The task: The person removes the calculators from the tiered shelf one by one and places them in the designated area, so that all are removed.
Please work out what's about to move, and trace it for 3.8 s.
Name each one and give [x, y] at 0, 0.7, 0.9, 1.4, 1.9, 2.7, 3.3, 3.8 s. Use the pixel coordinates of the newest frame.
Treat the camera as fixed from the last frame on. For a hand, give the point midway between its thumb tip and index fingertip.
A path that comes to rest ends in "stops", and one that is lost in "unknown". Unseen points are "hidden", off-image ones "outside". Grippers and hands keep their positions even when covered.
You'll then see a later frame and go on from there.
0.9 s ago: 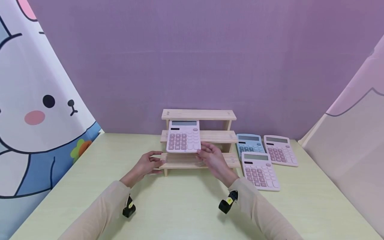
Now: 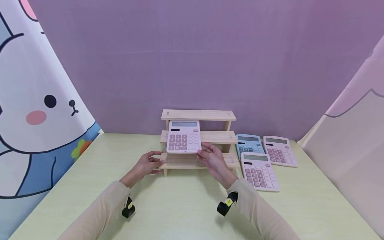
pink calculator: [184, 137] [185, 138] [185, 138] [188, 139] [195, 140] [215, 143] [232, 144] [243, 146]
right hand: [198, 147] [199, 149] [199, 150] [203, 151] [211, 153] [230, 157] [247, 159] [259, 162]

